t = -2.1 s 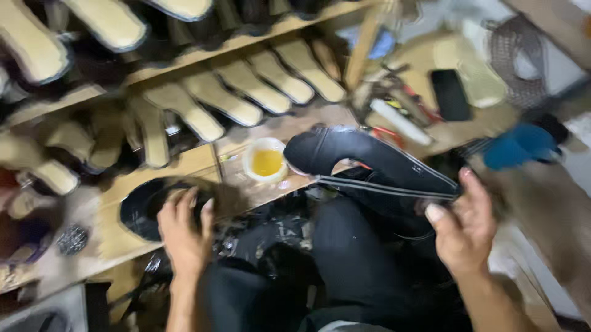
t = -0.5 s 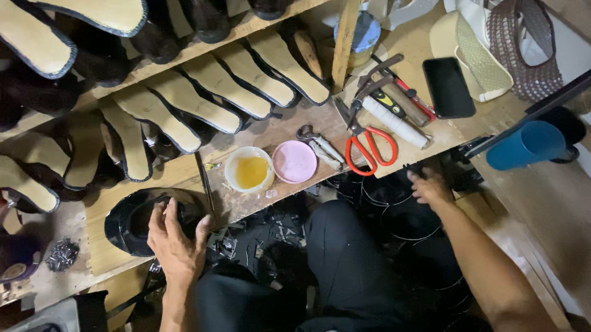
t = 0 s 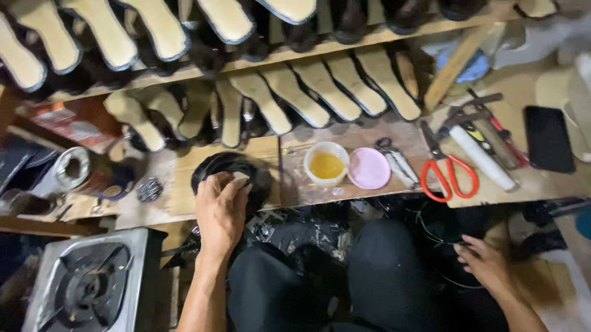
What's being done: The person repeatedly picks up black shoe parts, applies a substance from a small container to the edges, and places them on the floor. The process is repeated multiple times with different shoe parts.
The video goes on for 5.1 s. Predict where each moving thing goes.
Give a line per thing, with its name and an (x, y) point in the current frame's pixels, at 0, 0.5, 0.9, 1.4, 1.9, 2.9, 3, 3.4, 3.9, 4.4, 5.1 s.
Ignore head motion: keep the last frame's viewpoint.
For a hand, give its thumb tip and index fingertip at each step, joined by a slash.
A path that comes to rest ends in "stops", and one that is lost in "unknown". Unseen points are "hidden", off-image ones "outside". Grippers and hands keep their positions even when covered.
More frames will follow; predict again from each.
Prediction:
black shoe upper: (231, 181) (210, 208) (240, 222) (255, 284) (303, 260) (309, 268) (310, 269) (310, 265) (303, 270) (298, 261) (281, 253)
left hand: (245, 190)/(240, 182) (217, 249)/(233, 249) (241, 266)/(251, 274) (235, 261)/(220, 251) (298, 224)/(306, 229) (303, 221)/(312, 216) (304, 218)/(312, 217) (294, 211)/(303, 209) (305, 225)/(310, 229) (288, 213)/(297, 224) (304, 244)/(313, 250)
right hand: (446, 234)/(451, 223) (406, 225)/(405, 205) (323, 190)/(327, 161) (342, 188)/(357, 180) (338, 243)/(320, 228) (340, 232)/(329, 225) (342, 230)/(327, 225) (341, 251)/(332, 234) (343, 238)/(327, 235) (343, 254)/(329, 244) (332, 210)/(329, 203)

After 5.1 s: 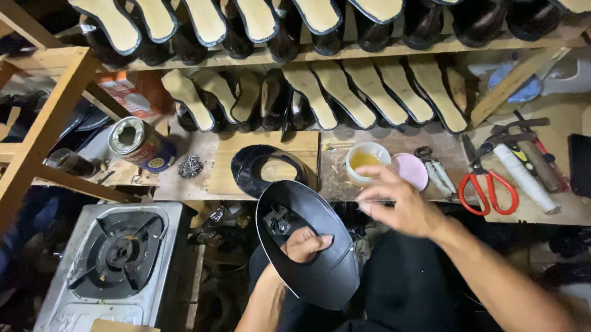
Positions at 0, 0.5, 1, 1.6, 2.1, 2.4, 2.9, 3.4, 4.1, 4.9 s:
black shoe upper: (307, 245) (314, 241) (303, 252) (292, 242) (296, 245) (291, 251) (296, 253) (292, 261) (310, 257) (321, 237)
left hand: (330, 239)/(338, 247) (334, 233)/(328, 250) (335, 254)/(336, 262) (324, 242)/(333, 243) (332, 239)/(337, 248) (325, 224)/(335, 238) (331, 237)/(338, 250) (317, 241)/(316, 266) (331, 231)/(338, 253) (338, 224)/(337, 232)
right hand: (365, 209)/(362, 203) (371, 238)/(357, 233) (359, 190)/(360, 170) (379, 248)/(363, 231) (374, 254)/(359, 245) (370, 265)/(356, 258) (375, 237)/(363, 232) (367, 188)/(374, 178) (362, 252)/(349, 243) (369, 252)/(354, 243)

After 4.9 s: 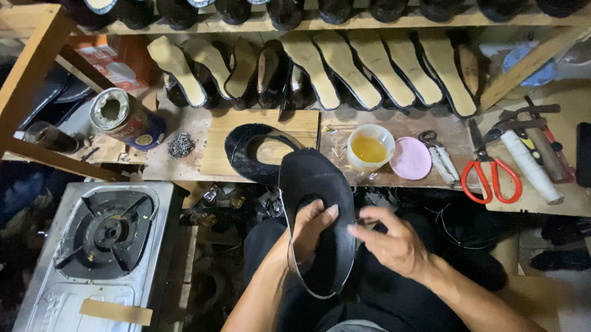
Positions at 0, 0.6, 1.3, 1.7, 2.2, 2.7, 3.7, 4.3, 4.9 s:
black shoe upper: (318, 221) (330, 224) (324, 211) (440, 189) (534, 245) (523, 298) (469, 271) hidden hidden
left hand: (336, 208)/(334, 217) (335, 209)/(341, 213) (330, 192)/(323, 209) (370, 281)/(371, 254) outside outside/(393, 326) (279, 248)/(280, 235) (289, 195)/(273, 159) (297, 194)/(291, 176)
right hand: (367, 237)/(352, 228) (365, 253)/(356, 248) (361, 288)/(391, 228) (491, 262)/(533, 233) (579, 318)/outside outside (489, 260)/(520, 268) (466, 257)/(483, 243) (434, 225)/(438, 208)

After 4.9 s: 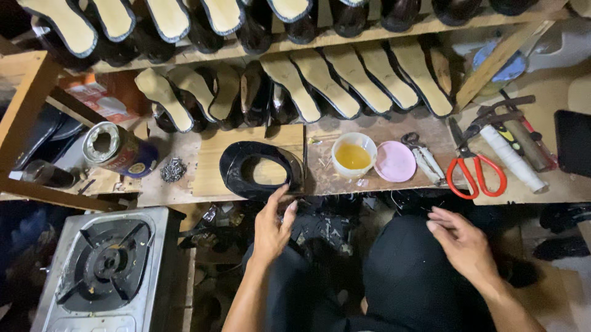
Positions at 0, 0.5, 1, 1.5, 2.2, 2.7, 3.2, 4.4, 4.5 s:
black shoe upper: (259, 171) (286, 223) (262, 258) (321, 251) (334, 266) (316, 266) (314, 266) (307, 260) (297, 256)
left hand: (291, 206)/(283, 189) (271, 249)/(266, 247) (271, 240)/(276, 241) (315, 223)/(322, 227) (313, 219)/(320, 212) (319, 225)/(325, 223) (313, 212)/(322, 209) (316, 241)/(327, 237) (313, 238)/(324, 234)
right hand: (430, 224)/(432, 206) (352, 181)/(356, 157) (359, 186)/(370, 175) (360, 237)/(342, 224) (359, 248)/(349, 232) (359, 232)/(345, 223) (357, 240)/(344, 240) (355, 234)/(335, 225) (358, 241)/(341, 238)

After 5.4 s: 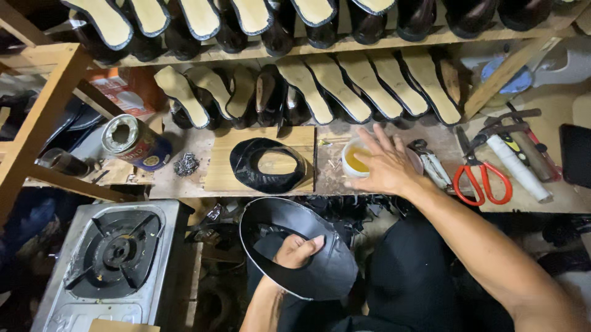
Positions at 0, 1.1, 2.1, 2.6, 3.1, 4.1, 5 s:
black shoe upper: (298, 249) (284, 238) (272, 249) (302, 257) (313, 248) (324, 234) (329, 224)
left hand: (319, 240)/(323, 256) (307, 218)/(315, 229) (291, 212)/(305, 240) (315, 231)/(317, 255) (329, 227)/(339, 247) (336, 231)/(343, 232) (333, 215)/(339, 219)
right hand: (351, 185)/(355, 157) (364, 248)/(351, 240) (367, 212)/(358, 200) (352, 186)/(359, 159) (362, 232)/(346, 219) (367, 235)/(362, 216) (368, 284)/(363, 278)

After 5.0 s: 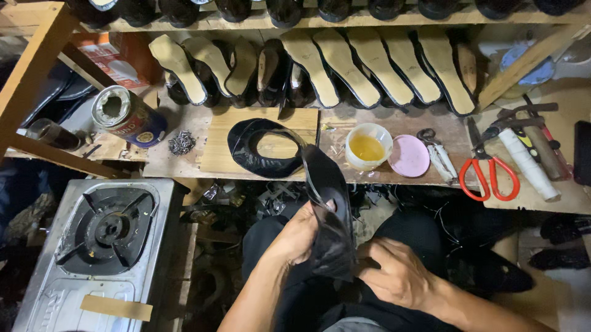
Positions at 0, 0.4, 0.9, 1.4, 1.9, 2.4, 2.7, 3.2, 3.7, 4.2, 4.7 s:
black shoe upper: (330, 214) (299, 208) (335, 219) outside outside outside outside hidden hidden hidden hidden
black shoe upper: (266, 148) (266, 148) (266, 148) (266, 148) (266, 148) (268, 145) (273, 141) (241, 214) (281, 251) (292, 250) (329, 247)
left hand: (332, 203)/(338, 207) (318, 194)/(324, 194) (345, 218)/(343, 217) (286, 182)/(287, 165) (283, 164)/(263, 130) (278, 173)/(268, 149) (263, 171)/(266, 171) (249, 220)/(245, 214) (262, 226)/(261, 217) (282, 231)/(285, 227) (330, 211)/(332, 209)
right hand: (364, 274)/(359, 268) (371, 263)/(370, 234) (367, 277)/(394, 232) (509, 294)/(565, 274) (538, 330)/(579, 321) (525, 306)/(548, 327) (481, 289)/(499, 283) (437, 242)/(441, 221) (357, 175)/(365, 151) (360, 180)/(370, 178) (367, 227)/(347, 213)

